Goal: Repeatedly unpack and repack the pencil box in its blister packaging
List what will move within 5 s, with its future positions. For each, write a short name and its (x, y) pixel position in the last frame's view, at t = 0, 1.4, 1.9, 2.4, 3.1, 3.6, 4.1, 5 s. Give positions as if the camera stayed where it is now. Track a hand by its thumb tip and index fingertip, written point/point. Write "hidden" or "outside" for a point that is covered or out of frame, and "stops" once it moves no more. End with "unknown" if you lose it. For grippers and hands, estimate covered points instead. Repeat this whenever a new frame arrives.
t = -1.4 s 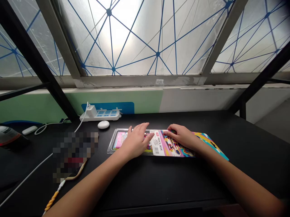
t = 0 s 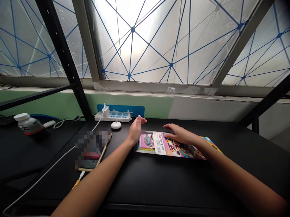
colorful printed backing card: (185, 146) (163, 137) (149, 148) (153, 144) (159, 126) (156, 136) (153, 137) (162, 137)
clear plastic blister tray: (161, 143) (165, 132) (151, 139) (155, 137) (160, 132) hidden hidden (153, 137)
green cartoon pencil box: (156, 143) (165, 132) (151, 138) (155, 137) (160, 131) hidden hidden hidden
left hand: (139, 115)/(146, 121) (161, 137)/(158, 135) (156, 136)/(151, 133) (158, 135)/(155, 129) (160, 135)/(155, 126) (160, 141)/(153, 136) (160, 150)/(158, 131) (161, 148)/(156, 128)
right hand: (164, 135)/(163, 129) (169, 135)/(171, 136) (158, 152)/(159, 151) (163, 137)/(163, 128) (166, 137)/(170, 129) (162, 144)/(159, 137) (157, 152)/(152, 135) (164, 146)/(160, 134)

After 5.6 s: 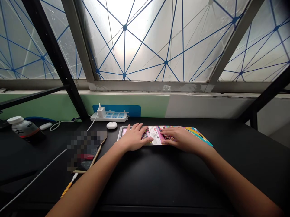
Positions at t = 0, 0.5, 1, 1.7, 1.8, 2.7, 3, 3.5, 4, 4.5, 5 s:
colorful printed backing card: (178, 136) (177, 135) (203, 129) (153, 153) (153, 152) (148, 158) stops
clear plastic blister tray: (146, 136) (141, 133) (138, 131) (146, 131) (147, 130) (146, 131) (145, 131) stops
green cartoon pencil box: (144, 135) (140, 132) (139, 130) (146, 131) (146, 130) (147, 131) (147, 131) (146, 130) (148, 126) (147, 157) (151, 157)
left hand: (152, 139)/(148, 126) (145, 134)/(142, 125) (143, 133)/(140, 123) (148, 133)/(145, 126) (148, 133)/(146, 126) (144, 130)/(141, 127) (144, 130)/(141, 126) (140, 126)/(136, 121) (141, 130)/(138, 122) (129, 167)/(130, 150) (129, 168)/(124, 144)
right hand: (162, 143)/(158, 136) (160, 141)/(151, 131) (185, 129)/(168, 121) (124, 170)/(119, 151) (125, 168)/(120, 150) (154, 131)/(154, 125) (154, 134)/(154, 126) (154, 135)/(156, 125) (158, 131)/(157, 121) (171, 169)/(164, 163) (171, 173)/(167, 151)

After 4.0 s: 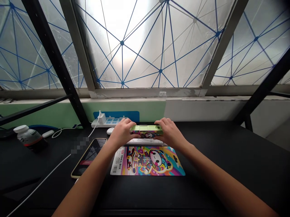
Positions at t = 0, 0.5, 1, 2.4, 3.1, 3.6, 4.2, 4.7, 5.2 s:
green cartoon pencil box: (146, 131) (144, 161) (149, 162) (151, 163) (151, 160) (147, 159) (148, 159) (145, 159) (151, 163)
left hand: (139, 135)/(136, 127) (128, 172)/(128, 155) (128, 172)/(123, 149) (126, 163)/(124, 156) (128, 163)/(126, 155) (127, 165)/(125, 149) (129, 168)/(123, 145) (121, 161)/(127, 153) (129, 173)/(127, 154)
right hand: (155, 136)/(154, 126) (168, 172)/(161, 166) (168, 176)/(164, 155) (174, 178)/(169, 159) (170, 153)/(173, 150) (156, 154)/(156, 150) (144, 147)/(147, 149) (157, 169)/(153, 164) (180, 177)/(172, 154)

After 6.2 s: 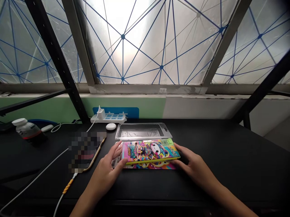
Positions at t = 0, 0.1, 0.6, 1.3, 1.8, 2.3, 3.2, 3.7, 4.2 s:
colorful printed backing card: (146, 158) (146, 158) (146, 158) (145, 155) (150, 160) (171, 151) (190, 145) (195, 145) (185, 148)
clear plastic blister tray: (143, 131) (143, 131) (143, 131) (144, 132) (143, 130) (140, 133) (138, 139) (140, 140) (142, 143)
green cartoon pencil box: (150, 151) (150, 143) (144, 127) (143, 132) (142, 130) (141, 132) (139, 139) (139, 139) (141, 142)
left hand: (126, 157)/(122, 141) (130, 152)/(124, 133) (132, 133)/(127, 122) (146, 132)/(142, 123) (143, 130)/(141, 123) (142, 132)/(142, 126) (150, 139)/(152, 134) (150, 139)/(152, 134) (156, 143)/(157, 129)
right hand: (174, 158)/(173, 143) (174, 150)/(173, 137) (160, 135)/(160, 127) (148, 159)/(141, 149) (149, 150)/(152, 148) (167, 138)/(173, 139) (171, 135)/(172, 135) (175, 134)/(177, 135) (167, 136)/(168, 138)

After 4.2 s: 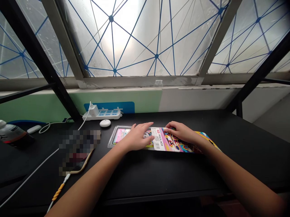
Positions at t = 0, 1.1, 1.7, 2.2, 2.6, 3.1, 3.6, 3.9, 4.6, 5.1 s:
colorful printed backing card: (183, 140) (169, 137) (150, 135) (153, 135) (153, 135) (147, 131) (147, 137) (143, 141) (147, 139) (148, 136)
clear plastic blister tray: (138, 138) (149, 138) hidden hidden hidden (146, 122) (145, 130) (143, 132) (146, 133) (147, 131)
green cartoon pencil box: (137, 137) (143, 138) hidden hidden hidden (147, 122) (145, 131) (143, 132) (146, 133) (147, 131)
left hand: (153, 137)/(154, 123) (117, 107)/(128, 111) (126, 116)/(129, 116) (128, 125)/(132, 117) (130, 120)/(132, 121) (136, 115)/(129, 123) (144, 122)/(143, 117) (149, 137)/(142, 126) (145, 143)/(149, 125) (144, 130)/(140, 118)
right hand: (164, 129)/(166, 131) (150, 129)/(149, 122) (146, 125)/(147, 123) (159, 125)/(159, 127) (159, 125)/(160, 127) (155, 127)/(164, 123) (153, 134)/(153, 133) (156, 140)/(155, 138) (154, 142)/(149, 126) (154, 140)/(149, 124)

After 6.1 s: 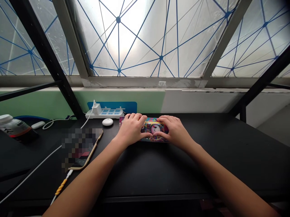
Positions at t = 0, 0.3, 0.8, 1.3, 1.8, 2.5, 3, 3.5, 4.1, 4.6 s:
colorful printed backing card: (149, 128) (152, 122) (153, 125) (149, 132) (149, 132) (149, 132) (155, 131) (162, 131) (175, 133) (182, 135)
clear plastic blister tray: (149, 131) (152, 127) (153, 130) hidden hidden hidden (144, 132) stops
green cartoon pencil box: (149, 131) (152, 127) (153, 130) hidden hidden hidden hidden hidden (141, 132) (143, 132)
left hand: (151, 134)/(147, 120) (151, 130)/(149, 119) (153, 134)/(146, 128) (150, 140)/(149, 136) (156, 143)/(149, 124) (154, 143)/(149, 125) (155, 143)/(149, 125) (154, 142)/(149, 125) (150, 135)/(147, 124) (150, 135)/(147, 124)
right hand: (154, 133)/(157, 121) (158, 129)/(158, 119) (158, 134)/(156, 126) (154, 140)/(150, 135) (153, 143)/(149, 128) (153, 148)/(145, 131) (163, 141)/(157, 132) (150, 149)/(145, 131) (163, 144)/(158, 132) (171, 142)/(165, 132)

